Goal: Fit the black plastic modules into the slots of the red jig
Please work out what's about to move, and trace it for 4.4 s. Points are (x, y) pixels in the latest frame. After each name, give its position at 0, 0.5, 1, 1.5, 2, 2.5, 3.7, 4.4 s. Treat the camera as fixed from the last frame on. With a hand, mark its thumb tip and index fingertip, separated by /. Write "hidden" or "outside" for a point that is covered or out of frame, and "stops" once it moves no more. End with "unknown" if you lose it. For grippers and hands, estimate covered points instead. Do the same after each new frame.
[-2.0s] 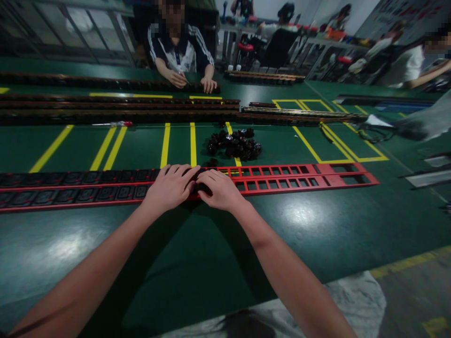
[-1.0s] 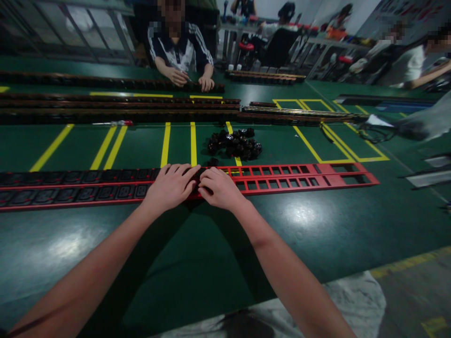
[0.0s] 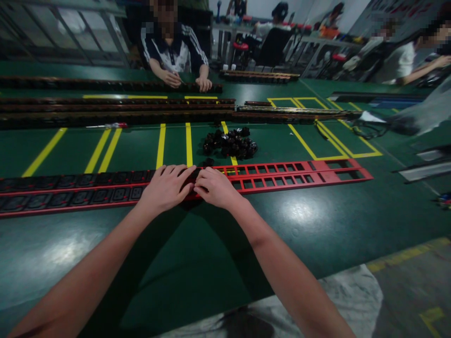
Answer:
right hand: (194, 187)/(196, 190) (200, 184)/(203, 187) (203, 179)/(207, 181) (238, 163)/(237, 157) (238, 163)/(236, 156) (242, 162)/(238, 152) (235, 165)/(232, 165) (237, 167)/(235, 170)

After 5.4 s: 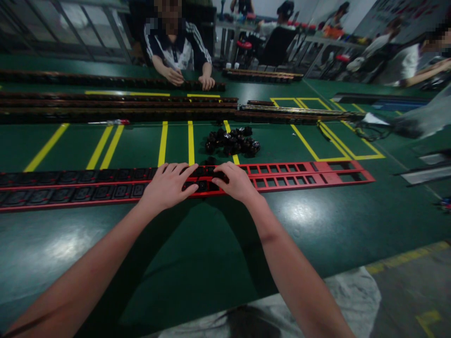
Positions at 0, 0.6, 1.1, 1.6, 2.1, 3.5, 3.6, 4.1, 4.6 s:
black plastic module: (219, 176) (213, 180) (214, 181) (214, 183) (213, 183) (214, 185) (214, 186) hidden hidden
left hand: (197, 184)/(197, 165) (205, 192)/(210, 186) (205, 194)/(207, 193) (203, 193)/(209, 189) (204, 193)/(209, 188) (202, 195)/(213, 187) (203, 195)/(212, 188) (206, 199)/(221, 188) (209, 201)/(223, 189)
right hand: (214, 179)/(213, 172) (212, 174)/(214, 178) (215, 172)/(213, 177) (216, 173)/(213, 178) (215, 174)/(212, 180) (210, 172)/(214, 178) (209, 173)/(214, 175) (235, 163)/(237, 157) (232, 166)/(232, 163)

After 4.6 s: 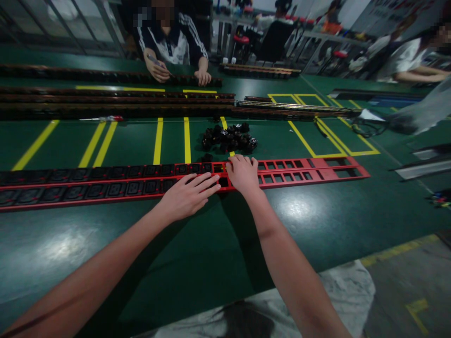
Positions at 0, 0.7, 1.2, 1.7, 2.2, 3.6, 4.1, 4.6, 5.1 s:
black plastic module: hidden hidden hidden hidden (251, 155) (227, 164) (225, 165) stops
left hand: (206, 198)/(220, 186) (207, 198)/(219, 183) (203, 187)/(207, 175) (206, 195)/(218, 186) stops
right hand: (229, 163)/(229, 160) (252, 157)/(253, 158) (252, 157)/(251, 158) (245, 159)/(244, 152) (245, 159)/(249, 147) (222, 166)/(222, 161) (220, 169)/(218, 159) (216, 171)/(219, 159) (221, 170)/(214, 156)

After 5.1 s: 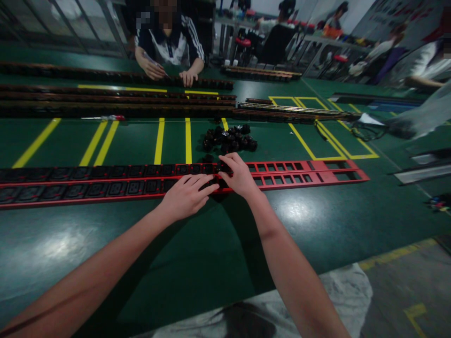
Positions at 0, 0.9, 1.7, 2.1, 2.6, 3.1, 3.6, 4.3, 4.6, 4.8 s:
black plastic module: hidden hidden hidden hidden (240, 158) (234, 175) (230, 181) stops
right hand: (222, 171)/(215, 157) (218, 172)/(212, 162) (219, 170)/(215, 164) (208, 162)/(204, 161) (235, 161)/(232, 152) (228, 176)/(227, 170) (224, 184)/(225, 179) stops

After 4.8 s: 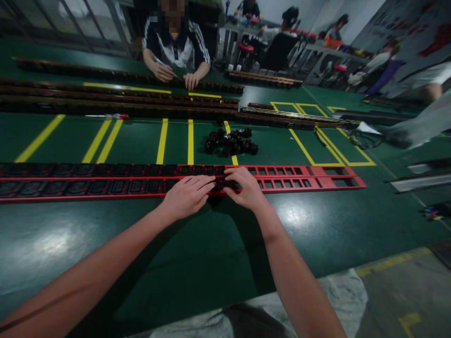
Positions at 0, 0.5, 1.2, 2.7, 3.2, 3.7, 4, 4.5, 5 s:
right hand: (226, 187)/(225, 183) (226, 187)/(227, 186) (223, 185)/(226, 188) (247, 162)/(239, 155) (244, 164)/(245, 163) (245, 164)/(240, 161) (240, 168)/(239, 166) (242, 173)/(237, 168) (237, 171)/(232, 163)

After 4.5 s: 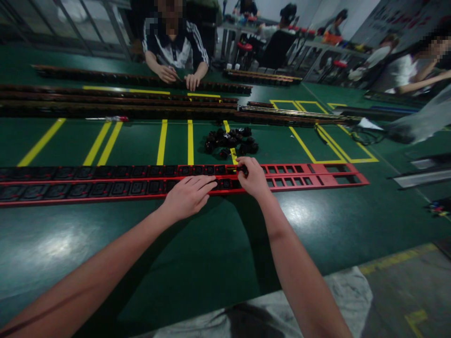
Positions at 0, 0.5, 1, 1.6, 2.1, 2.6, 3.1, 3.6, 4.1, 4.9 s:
black plastic module: (242, 169) (241, 168) (242, 169) (234, 168) (232, 169) stops
black plastic module: hidden hidden hidden hidden hidden hidden hidden (235, 154) (245, 161) (240, 183)
right hand: (243, 173)/(237, 168) (237, 170)/(233, 163) (243, 174)/(232, 162) (233, 171)/(228, 160) (230, 173)/(227, 159) (231, 170)/(229, 158) (233, 170)/(229, 163) (229, 156)/(228, 151) (244, 165)/(239, 160) (241, 180)/(233, 181)

